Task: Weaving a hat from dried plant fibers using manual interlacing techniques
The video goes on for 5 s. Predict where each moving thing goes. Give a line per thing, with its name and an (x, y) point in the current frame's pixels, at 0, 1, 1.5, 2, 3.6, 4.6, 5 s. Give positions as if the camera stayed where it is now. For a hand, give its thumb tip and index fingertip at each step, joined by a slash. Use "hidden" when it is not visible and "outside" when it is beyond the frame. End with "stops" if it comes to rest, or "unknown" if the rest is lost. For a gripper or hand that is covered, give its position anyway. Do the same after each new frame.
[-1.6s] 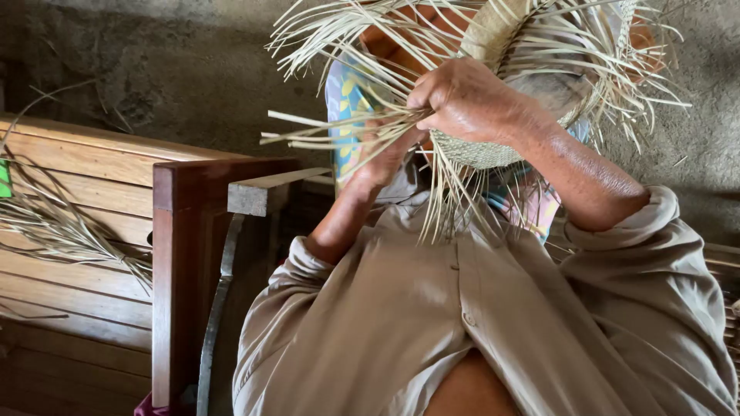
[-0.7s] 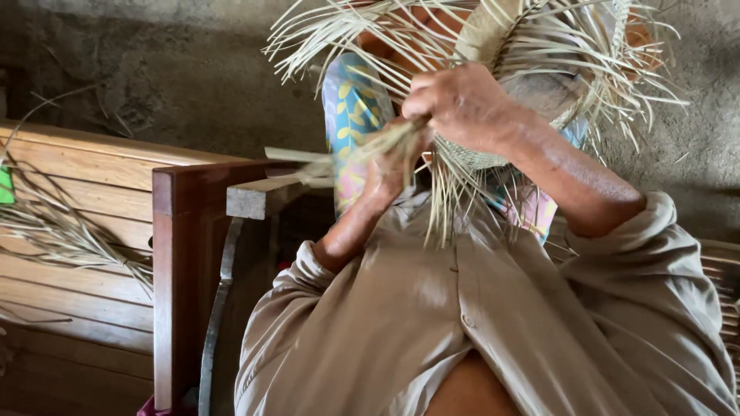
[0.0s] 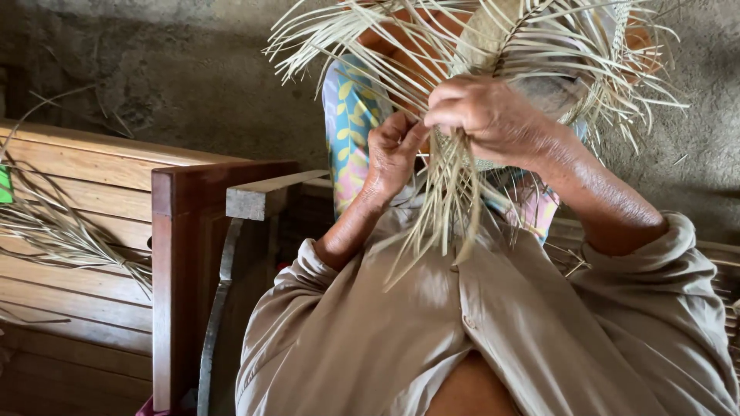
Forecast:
left hand: (426, 123)/(406, 143) (432, 123)/(405, 146) (439, 127)/(420, 144) (435, 125)/(434, 128) (447, 109)/(442, 93) (454, 107)/(451, 109) (461, 104)/(455, 108)
right hand: (439, 121)/(431, 127) (445, 146)/(451, 141) (432, 128)/(449, 128) (428, 101)/(429, 116) (438, 92)/(447, 102) (461, 105)/(460, 108) (459, 94)/(454, 102)

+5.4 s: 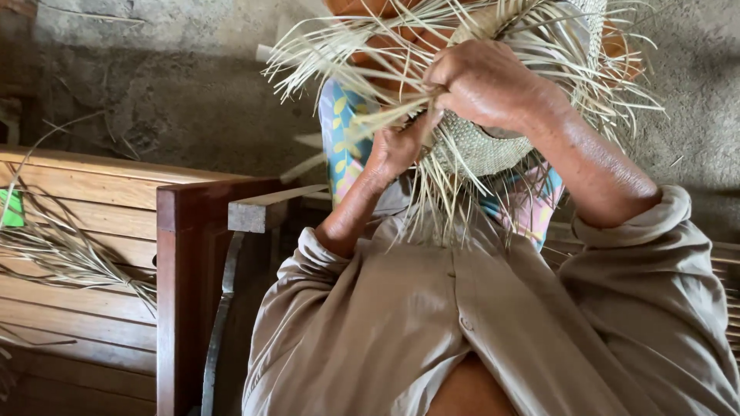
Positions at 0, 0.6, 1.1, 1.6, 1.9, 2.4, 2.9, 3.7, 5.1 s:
left hand: (434, 110)/(440, 113) (444, 109)/(417, 128) (447, 114)/(443, 106) (439, 110)/(433, 119) (448, 110)/(442, 102) (452, 106)/(448, 102) (452, 98)/(452, 93) (452, 101)/(452, 104) (462, 95)/(467, 86)
right hand: (438, 99)/(437, 109) (456, 111)/(445, 109) (451, 106)/(462, 111) (427, 91)/(420, 95) (431, 101)/(438, 99) (434, 87)/(445, 96) (460, 105)/(456, 101) (448, 100)/(451, 92) (464, 78)/(466, 85)

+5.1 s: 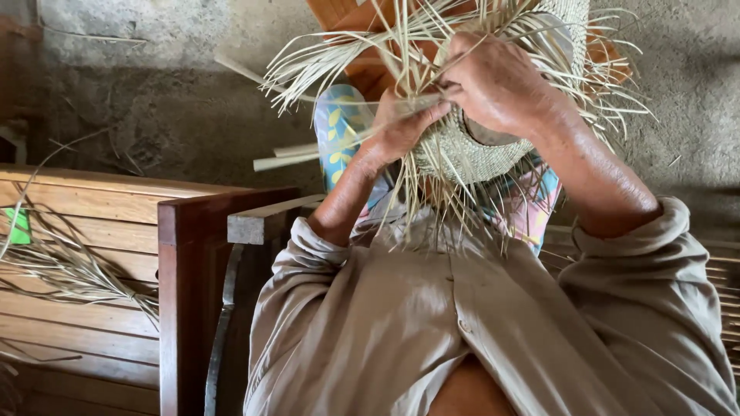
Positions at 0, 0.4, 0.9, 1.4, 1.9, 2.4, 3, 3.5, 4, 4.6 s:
left hand: (448, 104)/(453, 95) (450, 101)/(447, 109) (455, 106)/(446, 111) (458, 104)/(457, 73) (454, 97)/(454, 93) (450, 96)/(444, 114) (457, 99)/(454, 74) (466, 106)/(456, 72) (461, 95)/(452, 78) (461, 95)/(452, 56)
right hand: (451, 87)/(453, 93) (443, 108)/(452, 110) (461, 97)/(464, 109) (482, 68)/(492, 86) (438, 85)/(451, 83) (452, 81)/(465, 89) (470, 91)/(486, 99) (473, 72)/(474, 88) (417, 119)/(426, 125) (439, 61)/(466, 64)

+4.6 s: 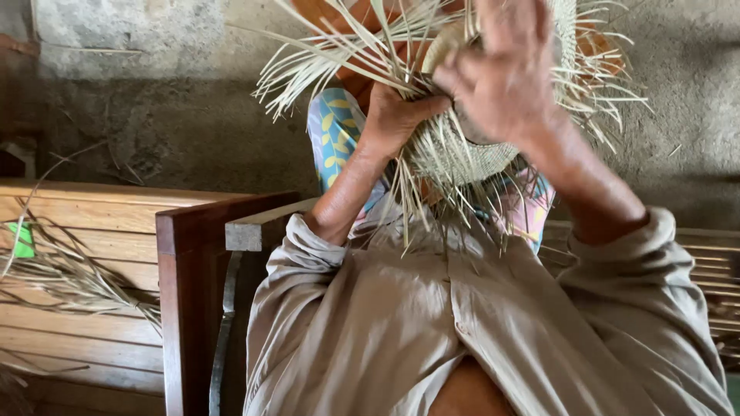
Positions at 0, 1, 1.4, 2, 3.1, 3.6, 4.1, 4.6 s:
partly woven straw hat: (481, 89) (475, 87) (476, 85) (476, 84) (480, 83) (478, 82) (468, 90) (464, 87)
left hand: (453, 96)/(443, 58) (445, 91)/(442, 97) (445, 92)/(442, 93) (448, 90)/(445, 90) (410, 114)/(414, 114) (418, 124)/(419, 99) (396, 135)/(399, 115) (398, 147)/(398, 138)
right hand: (429, 63)/(458, 64) (449, 83)/(440, 79) (446, 111)/(457, 121) (447, 88)/(442, 79) (355, 197)/(356, 184) (432, 95)/(434, 89) (452, 85)/(469, 92) (439, 139)/(456, 158)

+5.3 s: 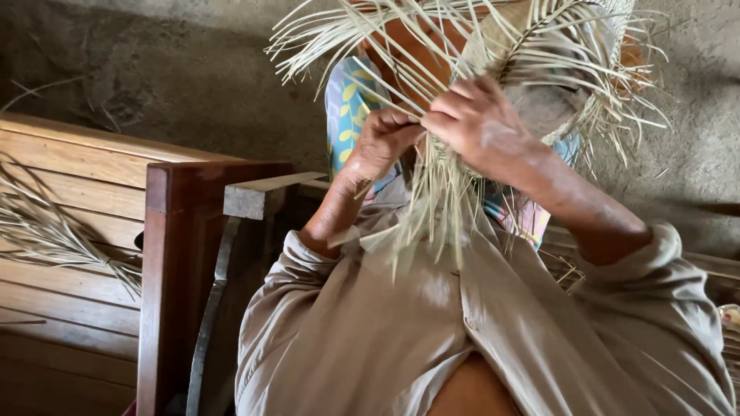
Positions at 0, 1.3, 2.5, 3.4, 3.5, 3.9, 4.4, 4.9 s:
partly woven straw hat: (511, 79) (512, 78) (514, 82) (525, 95) (525, 92) (518, 86) (518, 81) (519, 78)
left hand: (425, 128)/(415, 142) (424, 119)/(417, 139) (435, 124)/(423, 138) (426, 121)/(432, 120) (440, 119)/(441, 125) (450, 113)/(441, 107) (441, 120)/(441, 124) (448, 109)/(440, 124)
right hand: (440, 110)/(436, 117) (440, 127)/(430, 127) (430, 112)/(444, 114) (444, 123)/(443, 118) (458, 132)/(449, 132) (437, 93)/(443, 107) (457, 103)/(449, 113) (456, 124)/(455, 119)

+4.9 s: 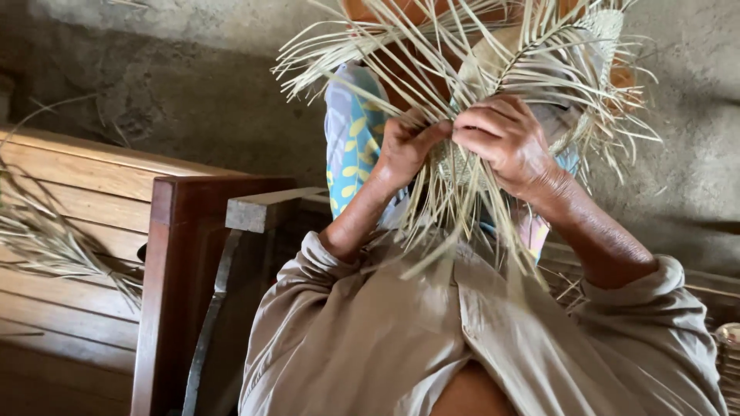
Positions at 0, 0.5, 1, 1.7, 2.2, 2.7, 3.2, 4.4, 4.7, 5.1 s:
partly woven straw hat: (515, 95) (515, 100) (518, 96) (516, 96) (519, 96) (516, 95) (519, 97) (528, 110) (529, 102) (523, 97)
left hand: (447, 124)/(439, 139) (454, 128)/(450, 123) (452, 125)/(451, 125) (457, 122)/(457, 120) (442, 121)/(457, 123) (454, 119)/(459, 121) (463, 120)/(463, 111) (466, 116)/(468, 106) (472, 108)/(460, 127) (475, 107)/(471, 110)
right hand: (454, 138)/(454, 134) (439, 117)/(461, 113) (470, 125)/(466, 126) (466, 123)/(467, 126) (454, 117)/(453, 120) (473, 121)/(461, 127) (450, 104)/(456, 100) (463, 105)/(466, 109) (470, 103)/(470, 105) (479, 120)/(480, 118)

